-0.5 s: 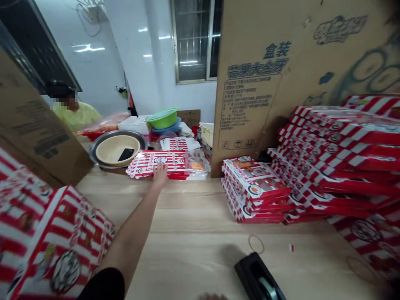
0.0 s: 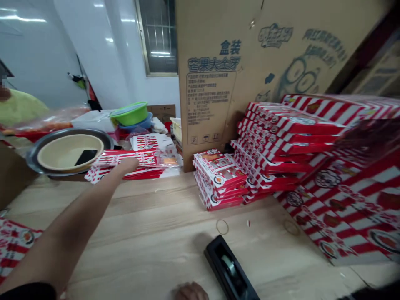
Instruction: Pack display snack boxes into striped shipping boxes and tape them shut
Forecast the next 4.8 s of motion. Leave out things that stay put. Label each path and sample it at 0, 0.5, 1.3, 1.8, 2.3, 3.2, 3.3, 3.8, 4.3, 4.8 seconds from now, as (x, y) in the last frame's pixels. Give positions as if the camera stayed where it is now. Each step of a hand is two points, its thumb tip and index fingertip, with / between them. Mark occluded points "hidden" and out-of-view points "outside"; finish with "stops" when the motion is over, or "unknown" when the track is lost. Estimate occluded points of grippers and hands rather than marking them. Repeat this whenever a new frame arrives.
red-and-white striped shipping box: (122, 162) (109, 136) (159, 190) (108, 241) (97, 203) (124, 244) (121, 240) (152, 223) (157, 217) (156, 223)
left hand: (143, 166)/(141, 164) (130, 136)/(125, 139) (126, 225)/(131, 209) unknown

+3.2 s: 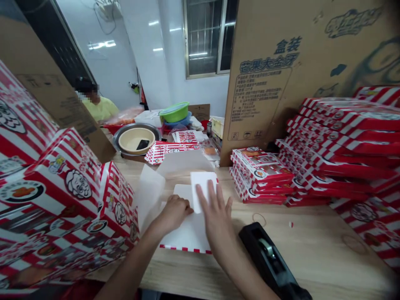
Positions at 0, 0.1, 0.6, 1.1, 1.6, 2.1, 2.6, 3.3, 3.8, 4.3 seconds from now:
red-and-white striped shipping box: (181, 200) (178, 198) (198, 193) (201, 191) (200, 196) (202, 209) (203, 219) (203, 232) (205, 239) (207, 255)
left hand: (188, 202)/(187, 209) (186, 205)/(188, 207) (167, 196)/(178, 178) (173, 183)/(182, 164) (179, 173)/(179, 157) (178, 177)/(187, 168) (177, 185)/(193, 174) (192, 209)/(190, 185) (175, 198)/(172, 183) (173, 245)/(172, 206)
right hand: (215, 206)/(204, 185) (204, 203)/(194, 185) (214, 189)/(217, 173) (215, 191)/(214, 173) (217, 191)/(220, 167) (214, 172)/(206, 175) (213, 180)/(205, 171) (204, 205)/(199, 183) (208, 208)/(204, 185) (194, 237)/(180, 207)

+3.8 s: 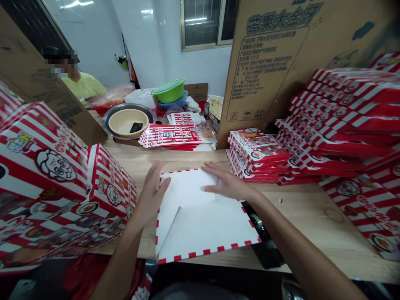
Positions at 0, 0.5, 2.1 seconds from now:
red-and-white striped shipping box: (201, 217) (199, 235) (208, 177)
left hand: (170, 180)/(167, 165) (170, 223)/(168, 188) (160, 178)/(166, 180)
right hand: (205, 188)/(201, 167) (190, 215)/(176, 189) (235, 217)/(230, 215)

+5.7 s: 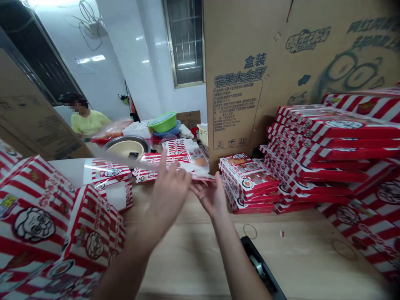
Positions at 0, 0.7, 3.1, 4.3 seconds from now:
red-and-white striped shipping box: (166, 167) (208, 171) (177, 231) (176, 237)
left hand: (183, 172)/(185, 177) (170, 227)/(157, 197) (133, 239)/(151, 210) unknown
right hand: (209, 174)/(200, 176) (208, 208)/(203, 194) (200, 234)/(191, 225) (201, 240)/(193, 223)

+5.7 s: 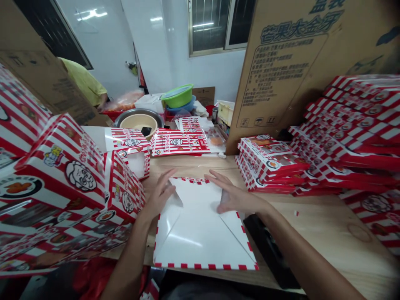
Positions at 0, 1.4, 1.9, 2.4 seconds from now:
red-and-white striped shipping box: (201, 225) (204, 235) (202, 238) (210, 202)
left hand: (172, 183)/(176, 172) (182, 220)/(190, 213) (154, 197)/(164, 192) unknown
right hand: (215, 211)/(205, 177) (210, 218)/(201, 185) (223, 191)/(230, 169) (244, 277)/(241, 256)

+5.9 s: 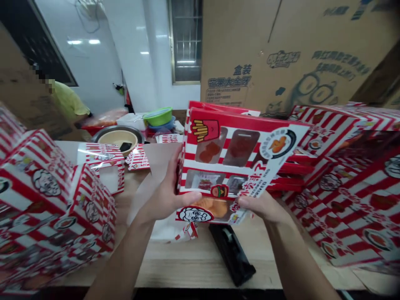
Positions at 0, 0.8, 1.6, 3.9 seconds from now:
stack of red display snack boxes: (234, 163) (297, 221) (316, 250) hidden
left hand: (200, 192)/(183, 145) (285, 239)/(319, 187) (269, 249)/(290, 240) unknown
right hand: (231, 197)/(214, 179) (304, 231)/(307, 185) (297, 225)/(297, 207) unknown

